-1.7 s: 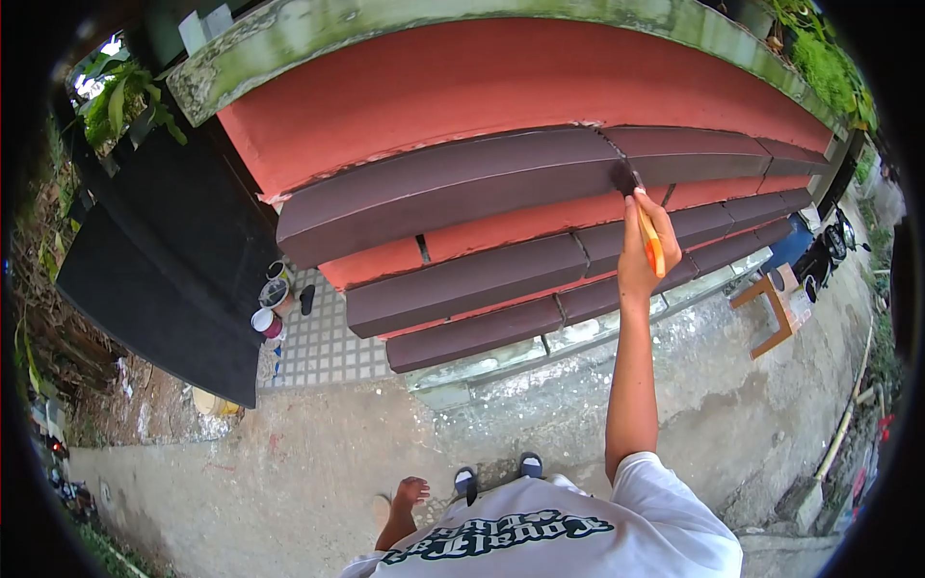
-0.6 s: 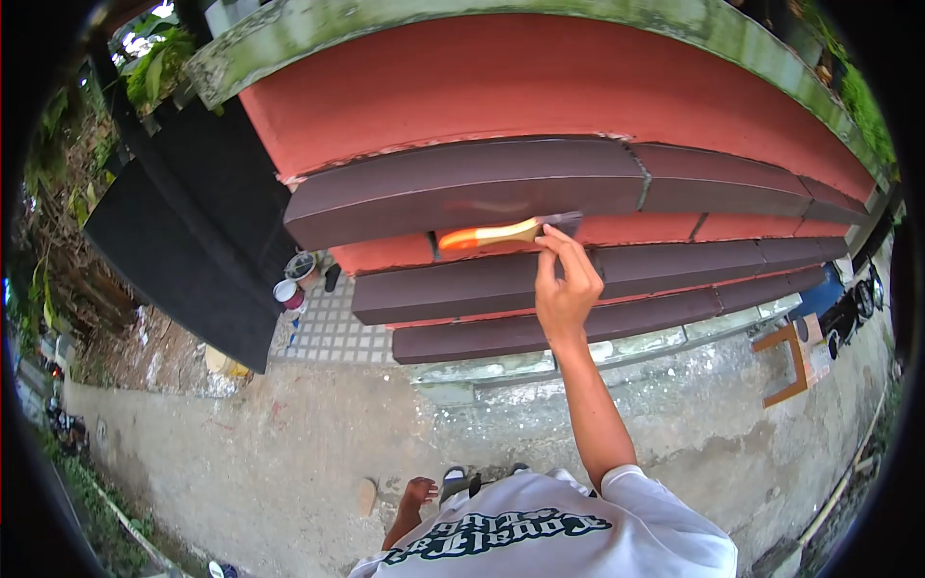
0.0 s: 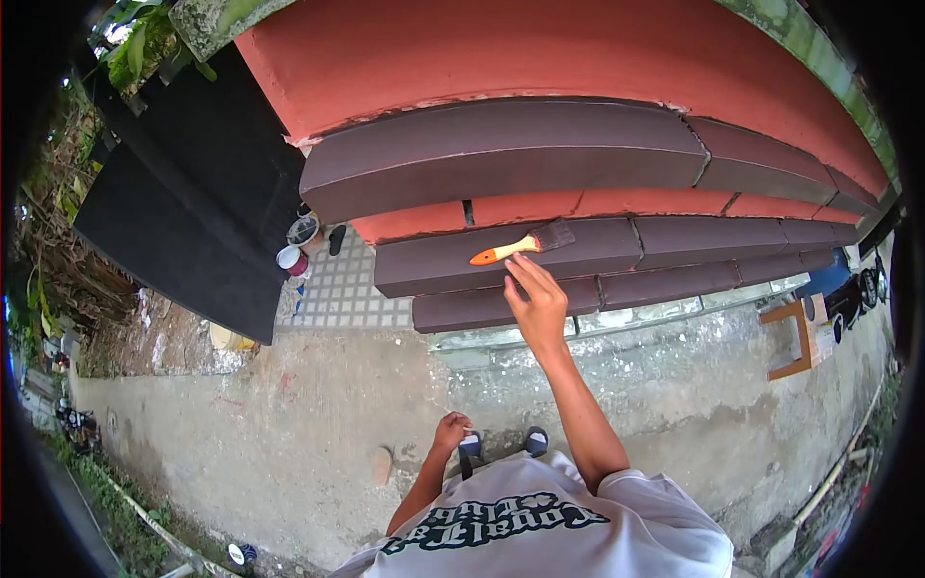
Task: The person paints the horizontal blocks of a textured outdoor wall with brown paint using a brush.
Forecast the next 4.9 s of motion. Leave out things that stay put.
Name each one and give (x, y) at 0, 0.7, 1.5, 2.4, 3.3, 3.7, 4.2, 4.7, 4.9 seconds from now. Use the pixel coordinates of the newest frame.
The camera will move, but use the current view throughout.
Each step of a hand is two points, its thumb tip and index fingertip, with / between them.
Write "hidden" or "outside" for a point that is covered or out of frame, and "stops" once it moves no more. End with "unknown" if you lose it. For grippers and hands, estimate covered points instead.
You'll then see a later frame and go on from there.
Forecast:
paintbrush with orange-tipped handle: (523, 246) (519, 249) (684, 238) (705, 243) (644, 242) (731, 235) (426, 252) (455, 244) (641, 249)
left hand: (464, 418)/(469, 421) (445, 440)/(450, 442) (447, 441)/(450, 443) (448, 443)/(452, 445) (457, 446)/(461, 448) (448, 450)/(451, 452) (426, 461)/(431, 462) (405, 464)/(409, 465) (399, 454)/(402, 455)
right hand: (513, 282)/(512, 265) (517, 254)/(504, 244) (682, 249)/(692, 240) (699, 250)/(703, 245) (632, 252)/(629, 239) (727, 242)/(722, 231) (423, 261)/(421, 248) (461, 258)/(452, 245) (634, 253)/(636, 239)

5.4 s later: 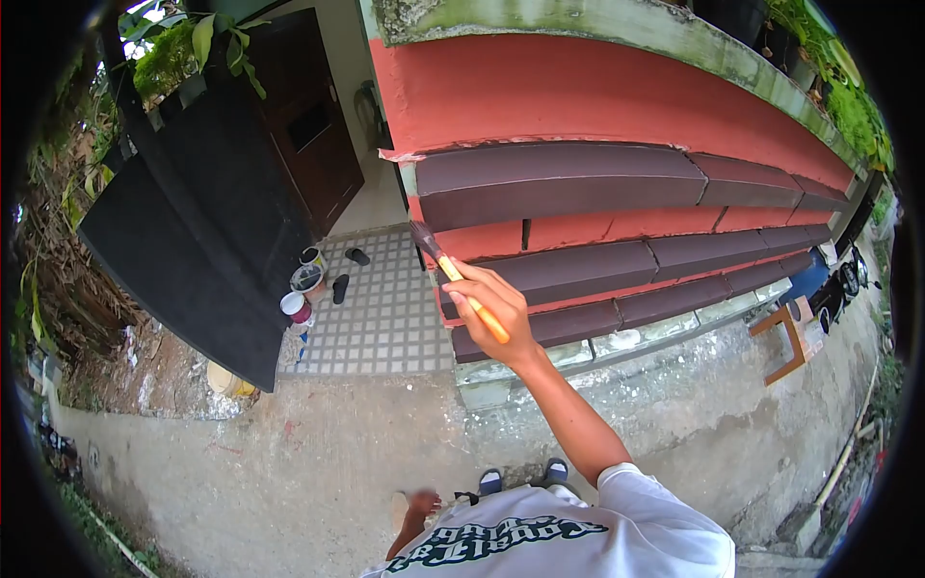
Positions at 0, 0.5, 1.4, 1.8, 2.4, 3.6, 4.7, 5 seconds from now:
paintbrush with orange-tipped handle: (457, 280) (643, 235) (710, 222) (593, 245) (621, 237) (780, 380) (843, 353) (855, 349)
left hand: (434, 494)/(439, 494) (428, 484)/(432, 485) (432, 483)/(435, 484) (433, 489)/(437, 489) (433, 499)/(439, 500) (597, 435)/(596, 439) (747, 345)/(745, 350) (756, 357)/(754, 361)
right hand: (467, 291)/(461, 284) (641, 238)/(639, 231) (710, 224)/(709, 214) (585, 250)/(586, 244) (623, 244)/(615, 239) (771, 404)/(777, 387) (841, 356)/(843, 351) (854, 350)/(856, 347)

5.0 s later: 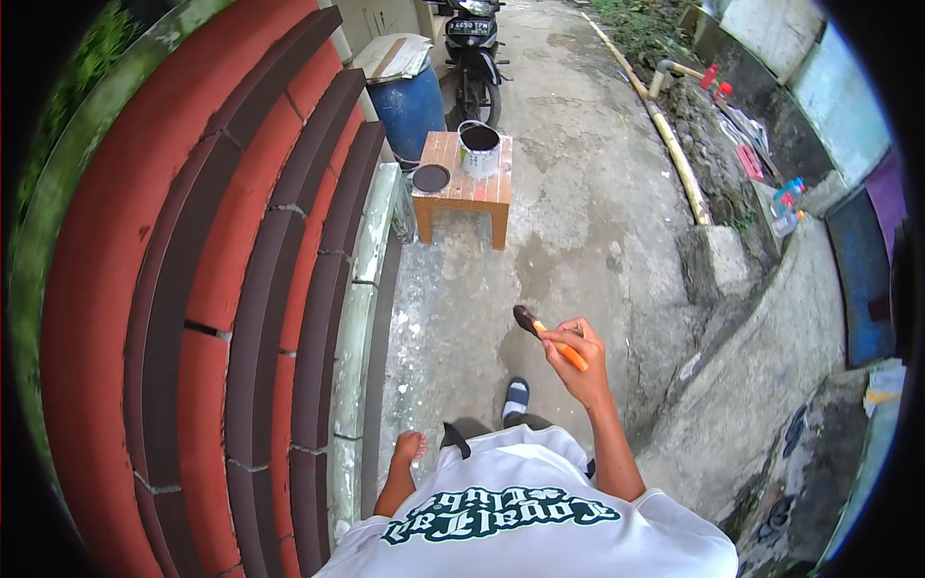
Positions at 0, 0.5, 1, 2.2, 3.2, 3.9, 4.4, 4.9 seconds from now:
paintbrush with orange-tipped handle: (549, 337) (534, 162) (501, 114) (488, 114) (426, 83) (383, 340) outside outside
left hand: (420, 435)/(424, 437) (440, 354)/(445, 358) (421, 231)/(427, 233) (503, 311)/(509, 314) (483, 332)/(489, 331) (614, 383)/(612, 379) (592, 511)/(587, 507) (585, 550)/(582, 545)
right hand: (549, 346)/(546, 335) (535, 165)/(533, 162) (500, 109)/(499, 113) (492, 108)/(492, 114) (434, 71)/(428, 77) (377, 309)/(374, 326) outside outside

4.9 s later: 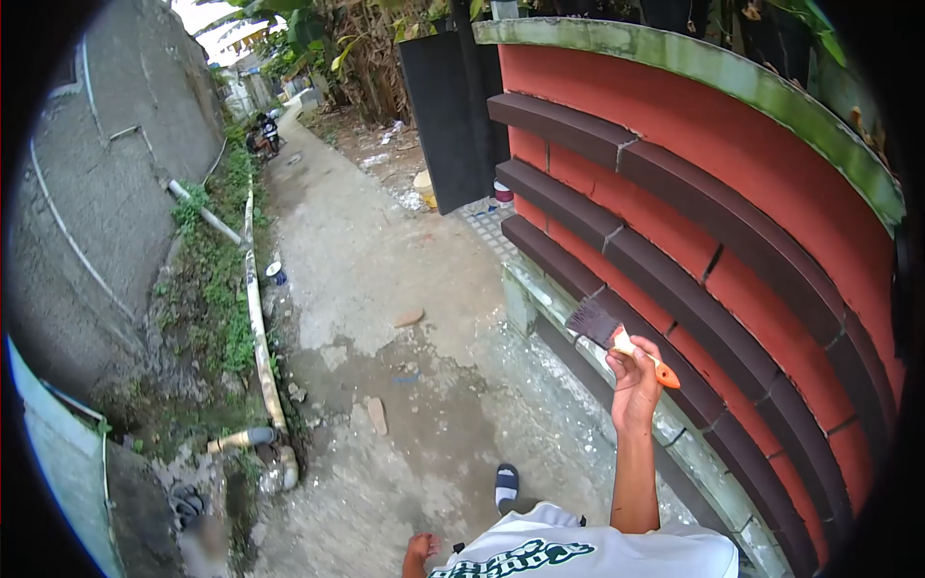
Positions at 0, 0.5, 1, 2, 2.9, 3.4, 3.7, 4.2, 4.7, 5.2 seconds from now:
paintbrush with orange-tipped handle: (623, 344) (575, 192) (577, 115) (554, 84) (557, 87) (532, 74) (561, 83) (539, 76) (541, 80) (587, 89)
left hand: (430, 531)/(436, 532) (415, 466)/(413, 465) (380, 335)/(384, 339) (429, 298)/(432, 305) (435, 261)/(436, 267) (429, 265)/(430, 272) (437, 259)/(437, 265) (432, 263)/(433, 269) (432, 264)/(433, 270) (442, 269)/(443, 276)
right hand: (640, 350)/(635, 339) (591, 193)/(586, 189) (574, 105)/(582, 109) (550, 80)/(556, 84) (553, 87)/(560, 89) (525, 75)/(536, 77) (557, 82)/(565, 82) (533, 75)/(543, 79) (538, 82)/(544, 82) (580, 87)/(593, 93)

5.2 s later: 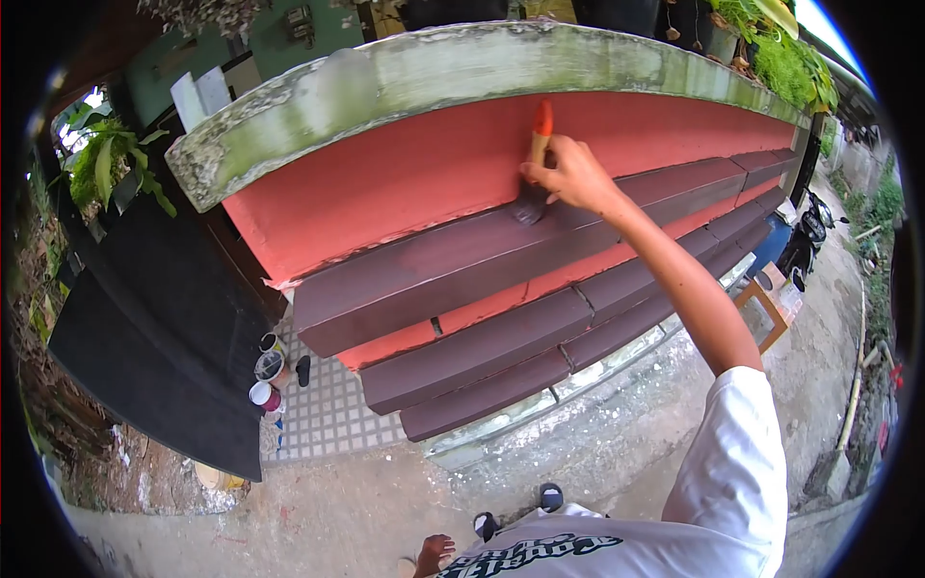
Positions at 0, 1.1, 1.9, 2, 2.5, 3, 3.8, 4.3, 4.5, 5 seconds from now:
paintbrush with orange-tipped handle: (536, 160) (613, 154) (605, 161) (573, 172) (602, 147) (564, 151) (383, 204) (320, 229) (408, 194) (293, 237)
left hand: (445, 536)/(452, 535) (457, 523)/(465, 524) (454, 525)/(460, 524) (452, 526)/(458, 525) (445, 525)/(451, 525) (445, 530)/(450, 528) (441, 556)/(448, 554) (433, 560)/(436, 553) (424, 554)/(430, 553) (440, 570)/(448, 568)
right hand: (527, 164)/(541, 163) (611, 154)/(617, 150) (601, 167)/(607, 160) (564, 179)/(573, 174) (599, 148)/(609, 146) (553, 153)/(563, 154) (376, 216)/(396, 211) (307, 237)/(328, 236) (398, 201)/(419, 194) (279, 246)/(298, 246)

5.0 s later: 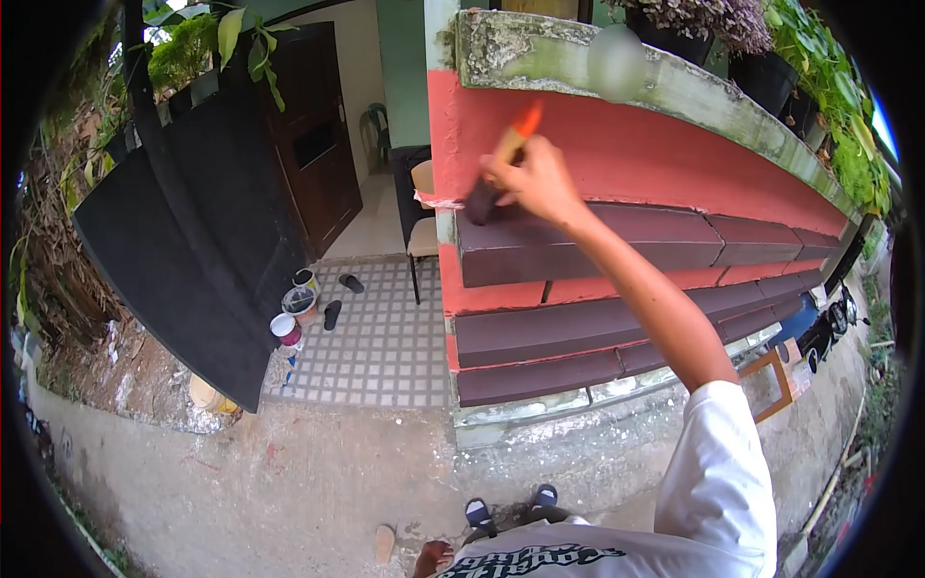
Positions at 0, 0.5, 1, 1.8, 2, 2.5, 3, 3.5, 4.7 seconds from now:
paintbrush with orange-tipped handle: (503, 159) (557, 171) (500, 173) (566, 164) (509, 172) (608, 173) (632, 182) (586, 173) (722, 195)
left hand: (448, 542)/(455, 542) (430, 531)/(434, 531) (450, 548)/(454, 546) (469, 576)/(464, 572) (451, 558)/(451, 560) (428, 522)/(430, 522) (432, 518)/(436, 520) (424, 511)/(424, 515) (480, 517)/(485, 508)
right hand: (489, 160)/(498, 169) (552, 176)/(559, 173) (496, 173)/(508, 178) (554, 154)/(560, 162) (500, 174)/(503, 182) (601, 172)/(614, 174) (620, 184)/(624, 190) (568, 178)/(583, 187) (717, 198)/(726, 204)

